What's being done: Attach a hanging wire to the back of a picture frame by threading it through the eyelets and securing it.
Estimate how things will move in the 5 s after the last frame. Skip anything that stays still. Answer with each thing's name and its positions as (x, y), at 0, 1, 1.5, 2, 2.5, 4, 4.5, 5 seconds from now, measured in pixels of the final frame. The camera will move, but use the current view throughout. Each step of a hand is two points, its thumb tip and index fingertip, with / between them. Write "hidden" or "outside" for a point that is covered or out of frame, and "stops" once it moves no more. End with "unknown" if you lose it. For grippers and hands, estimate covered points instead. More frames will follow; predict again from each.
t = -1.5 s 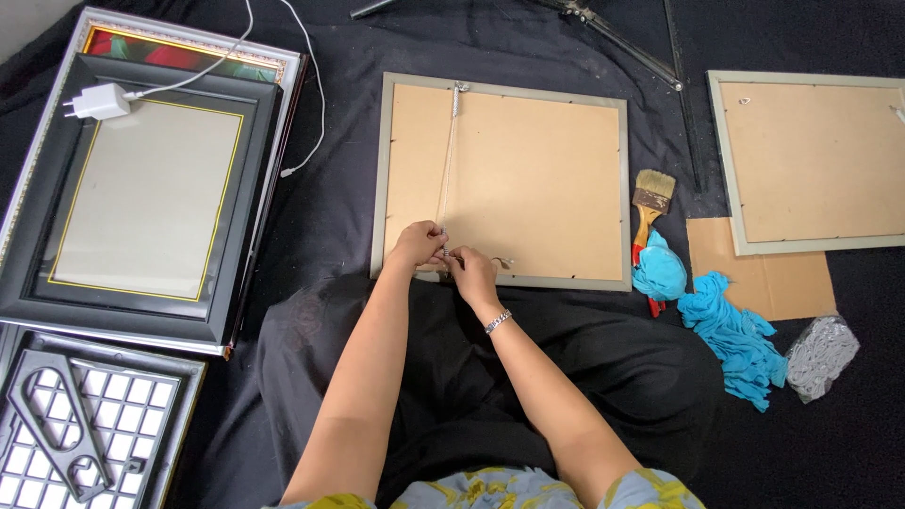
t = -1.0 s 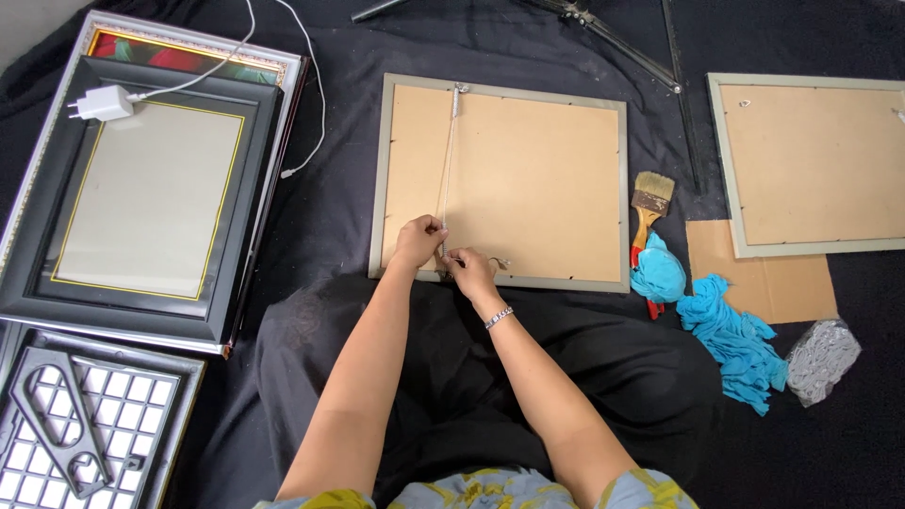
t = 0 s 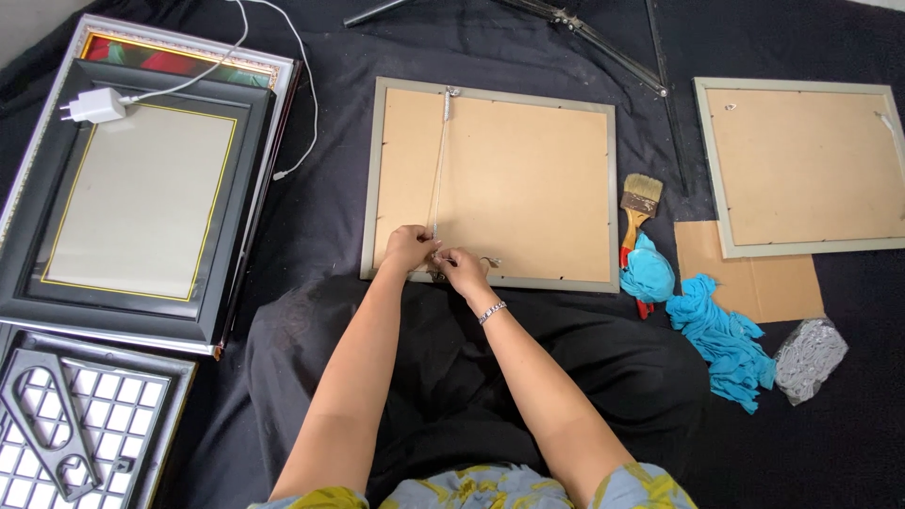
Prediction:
right hand: (431, 255)/(434, 256) (435, 247)/(436, 244) (445, 250)/(447, 251) (445, 253)/(446, 255) (431, 261)/(438, 266) (451, 257)/(456, 258) (448, 262)/(444, 261) (448, 264)/(451, 263)

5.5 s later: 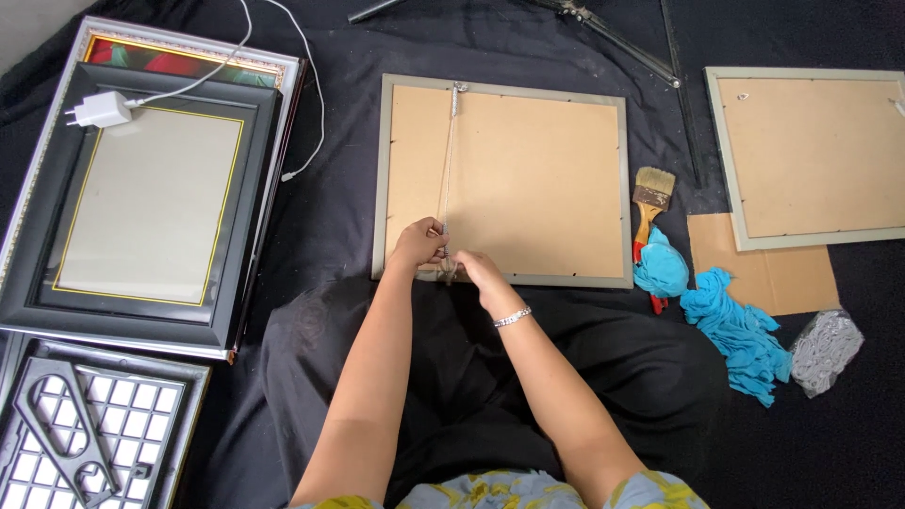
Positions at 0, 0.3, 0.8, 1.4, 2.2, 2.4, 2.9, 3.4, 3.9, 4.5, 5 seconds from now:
right hand: (450, 254)/(450, 259) (481, 249)/(483, 257) (456, 255)/(457, 254) (447, 262)/(447, 261) (449, 263)/(456, 268) (459, 262)/(461, 272) (472, 258)/(473, 250) (456, 257)/(460, 260) (449, 258)/(448, 260) (445, 266)/(453, 265) (463, 258)/(465, 262)

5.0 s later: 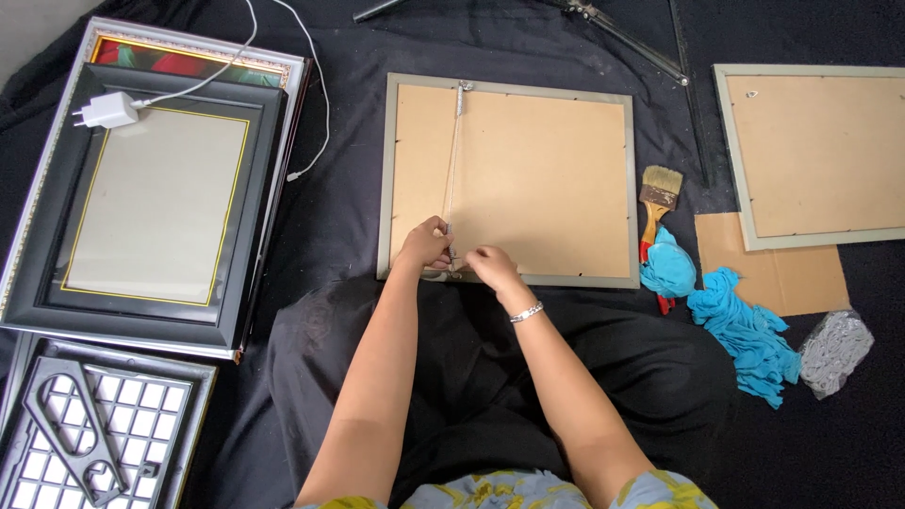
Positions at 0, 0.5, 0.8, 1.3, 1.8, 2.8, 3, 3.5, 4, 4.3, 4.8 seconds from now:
right hand: (465, 256)/(467, 261) (458, 259)/(458, 251) (457, 258)/(460, 253) (456, 259)/(450, 258) (438, 268)/(452, 266) (452, 263)/(458, 256) (458, 260)/(458, 258) (456, 260)/(462, 259) (441, 269)/(453, 267) (438, 269)/(454, 268) (455, 261)/(455, 258)

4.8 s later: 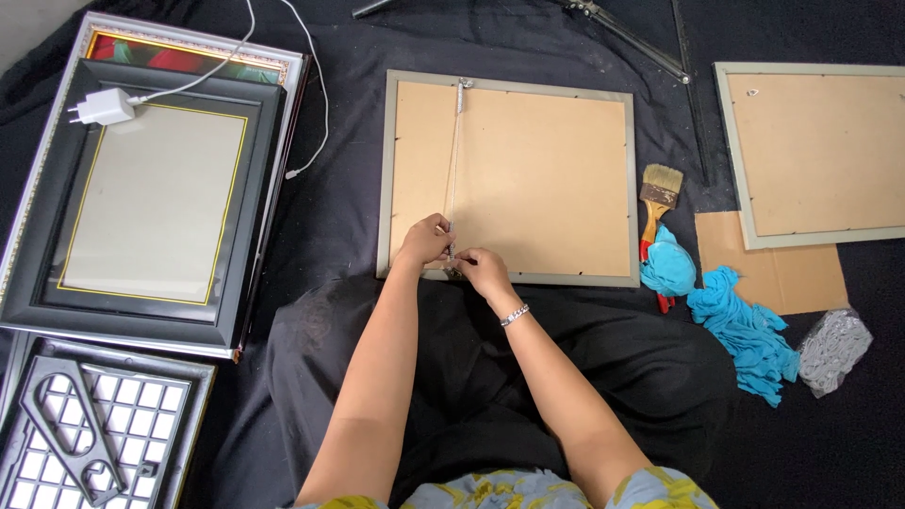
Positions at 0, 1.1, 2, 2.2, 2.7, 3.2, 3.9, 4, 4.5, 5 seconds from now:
left hand: (450, 238)/(449, 233) (448, 262)/(447, 253) (445, 261)/(448, 249) (444, 265)/(447, 250) (442, 256)/(442, 250) (440, 257)/(438, 253) (452, 258)/(440, 261) (445, 260)/(439, 258) (427, 219)/(427, 219) (446, 225)/(434, 224)

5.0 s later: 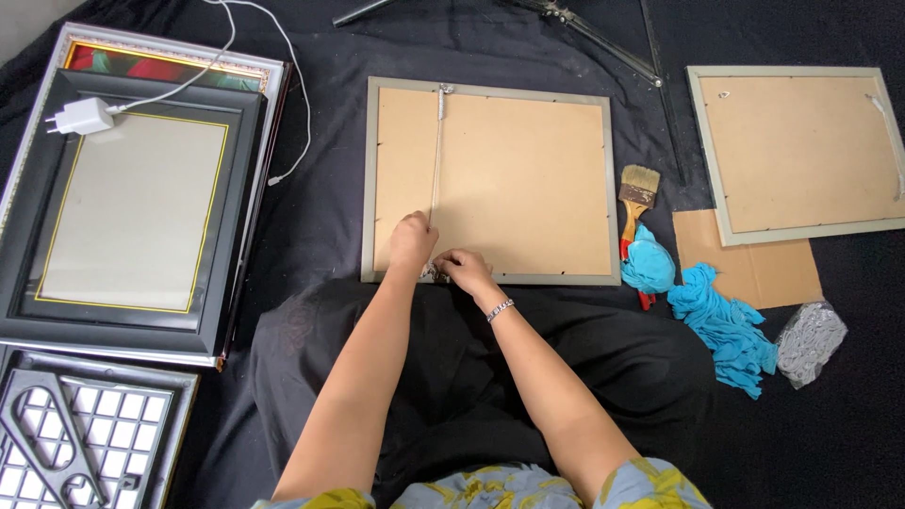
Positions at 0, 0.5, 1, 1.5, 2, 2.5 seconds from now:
left hand: (436, 231)/(423, 231) (435, 218)/(435, 216) (429, 212)/(432, 212) (427, 209)/(430, 208) (422, 204)/(426, 204) (436, 211)/(442, 216)
right hand: (435, 257)/(433, 257) (430, 218)/(431, 216) (423, 218)/(426, 218) (426, 226)/(428, 225) (428, 237)/(427, 234) (438, 237)/(434, 232)

